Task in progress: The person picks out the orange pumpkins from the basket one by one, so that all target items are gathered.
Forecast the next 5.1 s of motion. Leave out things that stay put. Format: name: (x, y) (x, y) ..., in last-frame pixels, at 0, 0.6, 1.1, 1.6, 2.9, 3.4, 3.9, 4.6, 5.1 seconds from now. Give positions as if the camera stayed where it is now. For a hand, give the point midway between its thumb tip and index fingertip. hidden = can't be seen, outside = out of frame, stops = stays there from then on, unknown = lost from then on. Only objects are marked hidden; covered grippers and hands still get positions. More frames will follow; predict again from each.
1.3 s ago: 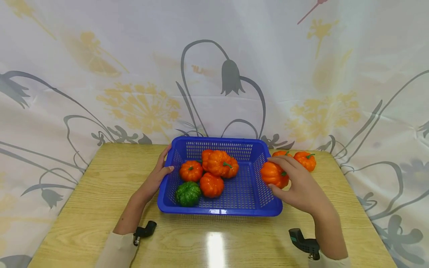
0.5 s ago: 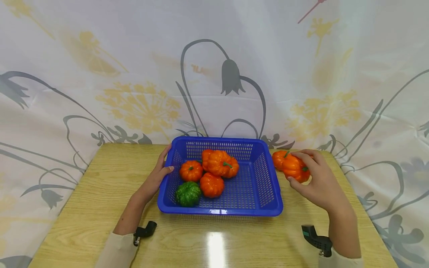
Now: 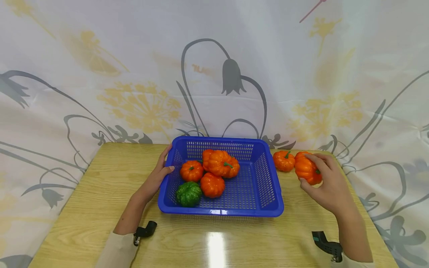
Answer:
orange pumpkin: (309, 170) (326, 166) (330, 171) (330, 175) (328, 163) stops
right hand: (304, 168) (325, 161) (331, 169) (333, 173) (333, 164) (332, 161) (324, 151) (278, 145) (239, 154)

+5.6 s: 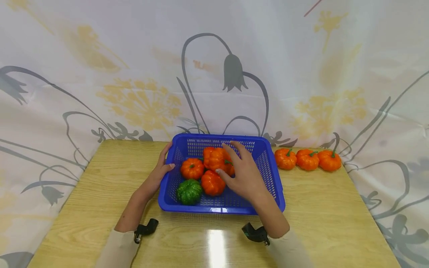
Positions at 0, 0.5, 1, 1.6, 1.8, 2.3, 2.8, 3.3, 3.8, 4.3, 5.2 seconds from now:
orange pumpkin: (221, 161) (220, 161) (221, 165) (226, 168) (229, 169) (238, 173) (250, 174) (266, 177) (283, 178) (294, 178) (297, 184)
right hand: (222, 158) (215, 163) (217, 165) (222, 169) (225, 170) (234, 174) (246, 174) (262, 177) (278, 177) (289, 175) (293, 180)

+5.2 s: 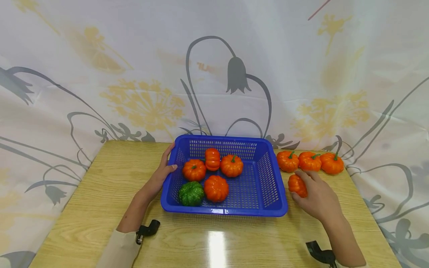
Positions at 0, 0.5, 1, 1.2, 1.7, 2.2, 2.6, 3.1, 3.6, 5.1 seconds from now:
orange pumpkin: (300, 186) (299, 187) (298, 187) (298, 187) (293, 184) stops
right hand: (295, 182) (294, 184) (294, 184) (294, 184) (291, 181) (292, 179) (288, 178) (272, 176) (245, 176) (219, 179)

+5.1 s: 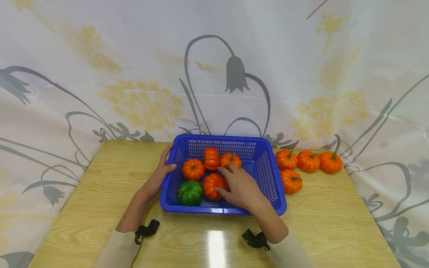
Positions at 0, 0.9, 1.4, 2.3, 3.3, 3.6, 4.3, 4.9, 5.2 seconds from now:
orange pumpkin: (215, 187) (216, 190) (218, 191) (222, 190) (224, 195) (224, 194) (225, 191) (232, 188) (235, 187)
right hand: (219, 179) (217, 185) (216, 189) (220, 190) (219, 192) (218, 189) (218, 188) (228, 189) (232, 188)

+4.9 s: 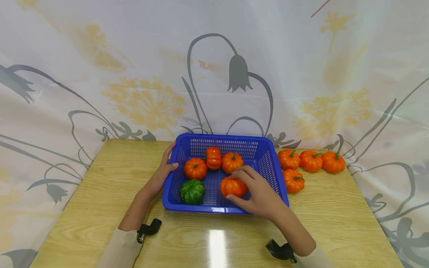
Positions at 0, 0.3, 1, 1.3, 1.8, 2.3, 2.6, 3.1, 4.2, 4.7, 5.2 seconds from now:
orange pumpkin: (234, 188) (237, 186) (243, 185) (245, 184) (249, 184) (255, 183) (261, 182) (272, 178) (303, 166) (317, 169) (318, 172)
right hand: (230, 188) (234, 188) (241, 187) (243, 187) (247, 187) (253, 185) (261, 184) (271, 180) (303, 167) (316, 168) (318, 172)

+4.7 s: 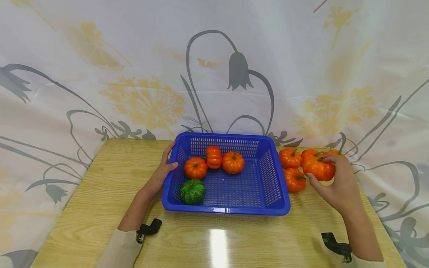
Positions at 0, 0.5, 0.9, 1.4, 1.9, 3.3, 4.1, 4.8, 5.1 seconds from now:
orange pumpkin: (319, 168) (320, 171) (320, 174) (319, 178) (320, 184) stops
right hand: (318, 168) (320, 171) (320, 173) (318, 177) (319, 173) (256, 166) (224, 168) (225, 176) (227, 175)

